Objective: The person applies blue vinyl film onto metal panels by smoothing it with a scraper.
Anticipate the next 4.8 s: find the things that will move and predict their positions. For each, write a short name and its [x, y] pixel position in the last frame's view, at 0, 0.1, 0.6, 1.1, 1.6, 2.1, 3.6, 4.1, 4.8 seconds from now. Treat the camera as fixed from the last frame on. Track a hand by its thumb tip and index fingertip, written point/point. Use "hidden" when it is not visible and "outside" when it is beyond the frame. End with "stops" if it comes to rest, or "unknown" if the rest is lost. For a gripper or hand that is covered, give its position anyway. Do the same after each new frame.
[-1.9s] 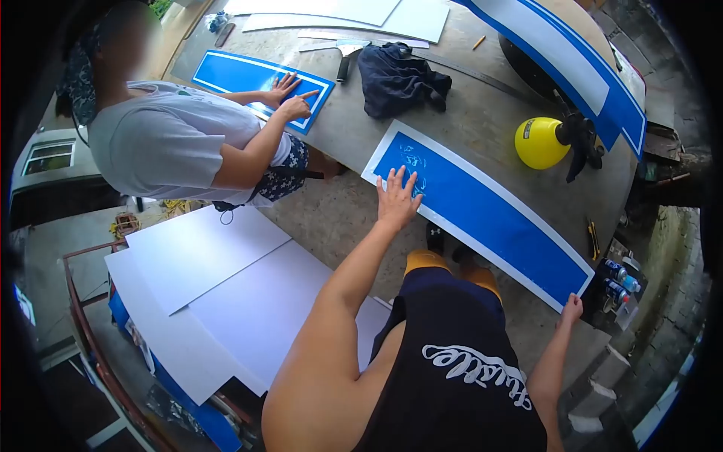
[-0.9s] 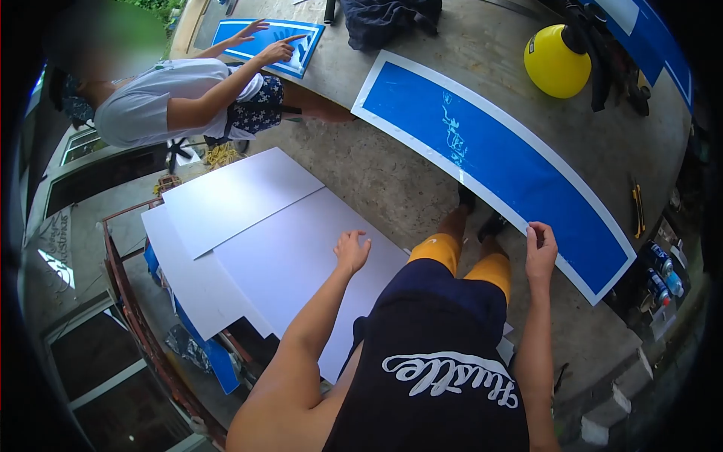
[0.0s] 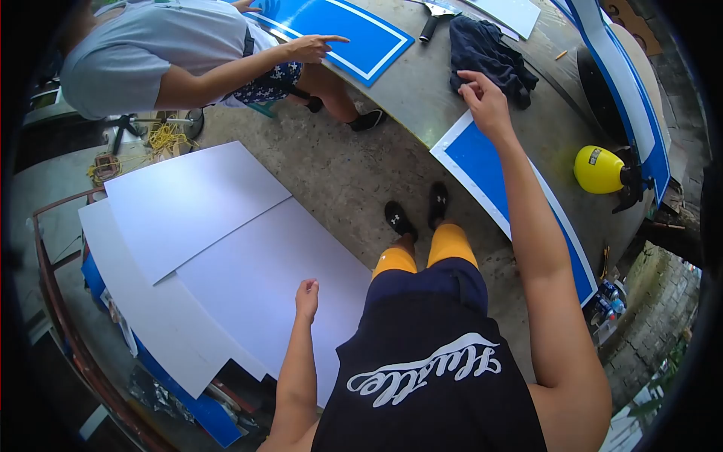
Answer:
scraper with teal blade and black handle: [436, 15] [436, 15] [438, 7] [377, 30] [388, 40] [381, 29] [383, 23] [391, 25] [382, 40]
left hand: [316, 283]/[315, 280] [313, 279]/[313, 277] [337, 293]/[337, 293] [329, 275]/[332, 275] [324, 273]/[328, 273] [323, 276]/[327, 276] [322, 274]/[326, 275] [331, 279]/[335, 280] [322, 276]/[325, 276]
right hand: [464, 88]/[460, 76] [448, 55]/[446, 44] [430, 21]/[440, 5] [384, 27]/[381, 28] [395, 36]/[394, 36] [385, 24]/[384, 25] [389, 24]/[383, 27] [398, 23]/[392, 26] [390, 39]/[381, 38]

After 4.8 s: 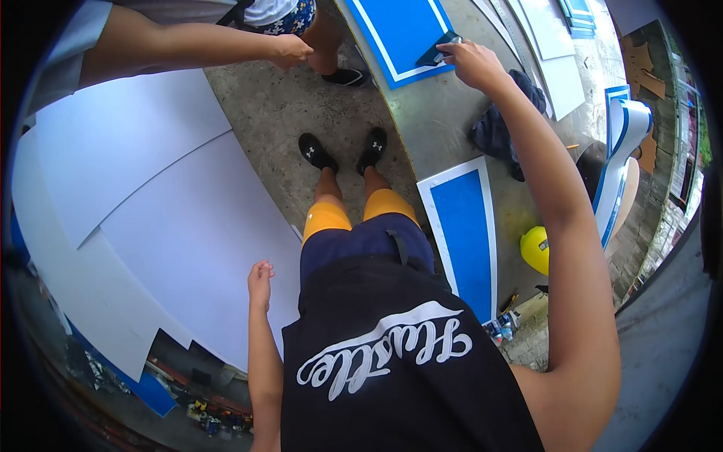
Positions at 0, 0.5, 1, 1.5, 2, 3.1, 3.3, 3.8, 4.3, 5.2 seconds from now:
scraper with teal blade and black handle: [442, 51] [413, 50] [430, 50] [462, 63] [460, 50] [463, 48] [459, 48] [455, 47] [454, 48] [457, 66]
left hand: [266, 265]/[268, 261] [263, 261]/[265, 257] [260, 256]/[262, 253] [258, 251]/[261, 249] [269, 261]/[270, 258] [272, 260]/[273, 258] [273, 259]/[274, 257] [276, 258]/[277, 256] [280, 258]/[281, 256] [276, 254]/[276, 252]
right hand: [453, 59]/[442, 48] [420, 59]/[415, 50] [441, 52]/[437, 44] [466, 71]/[459, 57] [464, 46]/[452, 24] [466, 45]/[450, 23] [460, 42]/[444, 23] [457, 40]/[437, 24] [454, 41]/[436, 25] [461, 60]/[462, 42]

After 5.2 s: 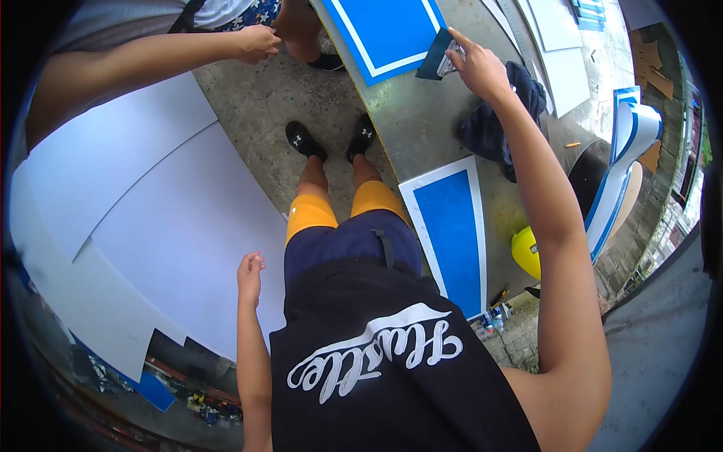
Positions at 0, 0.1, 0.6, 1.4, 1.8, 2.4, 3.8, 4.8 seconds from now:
scraper with teal blade and black handle: [444, 58] [441, 59] [439, 56] [440, 48] [442, 46] [444, 25] [443, 48] [436, 31]
right hand: [449, 52]/[451, 30] [448, 53]/[453, 33] [444, 48]/[446, 28] [443, 38]/[430, 18] [443, 35]/[426, 18] [440, 14]/outside [450, 39]/[449, 21] [435, 16]/[424, 2]

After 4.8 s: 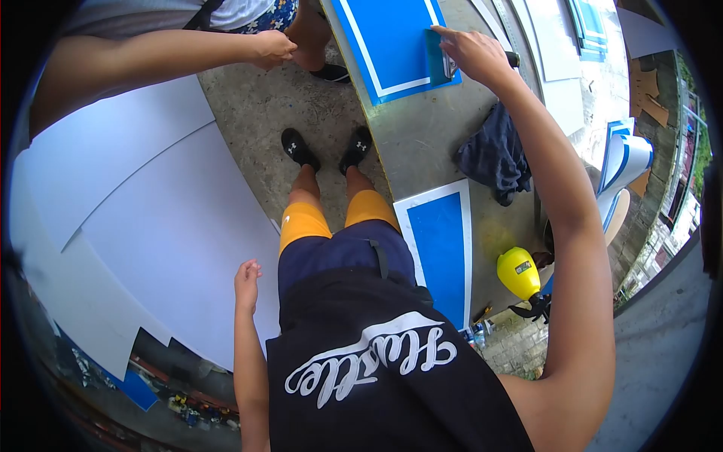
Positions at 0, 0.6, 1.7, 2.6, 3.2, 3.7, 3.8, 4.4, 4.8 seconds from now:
scraper with teal blade and black handle: [445, 58] [444, 50] [447, 52] [446, 48] [441, 50] [484, 122] [482, 126] [413, 26] [420, 63]
left hand: [254, 265]/[255, 261] [257, 266]/[258, 263] [250, 265]/[252, 262] [250, 264]/[251, 261] [251, 266]/[253, 262] [264, 218]/[262, 211] [267, 217]/[266, 209] [242, 220]/[243, 215] [227, 184]/[231, 182]
right hand: [446, 43]/[437, 27] [440, 33]/[428, 20] [442, 41]/[452, 31] [439, 36]/[449, 26] [430, 38]/[444, 27] [486, 130]/[504, 106] [481, 137]/[504, 104] [410, 29]/[426, 17] [412, 67]/[426, 59]

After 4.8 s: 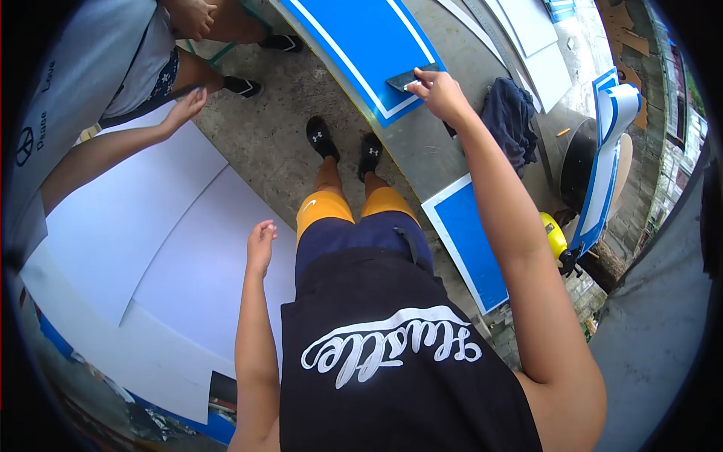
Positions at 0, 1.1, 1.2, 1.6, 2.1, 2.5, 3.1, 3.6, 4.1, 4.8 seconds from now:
scraper with teal blade and black handle: [413, 80] [454, 75] [458, 76] [446, 75] [442, 75] [440, 77] [437, 77] [455, 83] [439, 80] [478, 118]
right hand: [408, 87]/[417, 74] [458, 76]/[456, 60] [460, 72]/[457, 56] [444, 65]/[438, 48] [438, 66]/[437, 52] [436, 68]/[433, 53] [435, 68]/[432, 55] [449, 73]/[451, 59] [435, 72]/[437, 59] [482, 111]/[489, 100]

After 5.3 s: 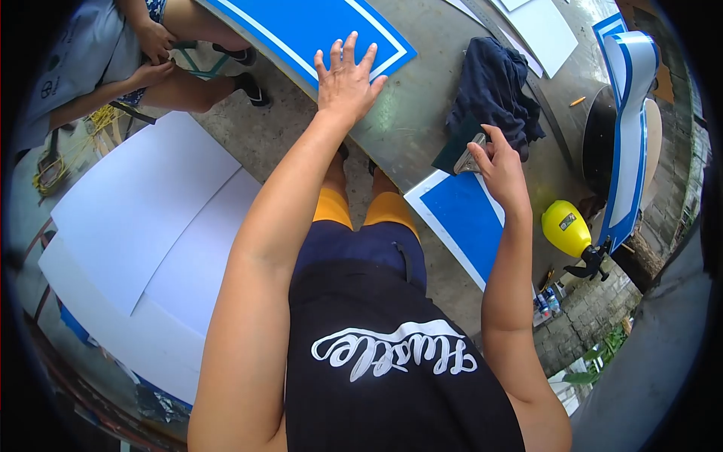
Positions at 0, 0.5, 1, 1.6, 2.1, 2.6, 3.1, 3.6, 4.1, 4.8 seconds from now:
scraper with teal blade and black handle: [467, 153] [399, 102] [342, 74] [340, 36] [347, 40] [333, 21] [393, 79] [423, 121] [511, 107] [551, 116]
left hand: [382, 76]/[374, 48] [276, 180]/[270, 164] [265, 225]/[264, 218] [248, 221]/[250, 217] [231, 215]/[233, 210] [225, 212]/[228, 208] [225, 204]/[228, 201] [212, 183]/[216, 178] [206, 181]/[210, 176] [210, 178]/[209, 167]
right hand: [471, 144]/[482, 130] [401, 97]/[414, 82] [346, 68]/[352, 58] [339, 32]/[359, 25] [350, 36]/[367, 31] [339, 13]/[359, 22] [402, 71]/[420, 79] [431, 118]/[448, 107] [511, 105]/[528, 113] [488, 98]/[522, 83]

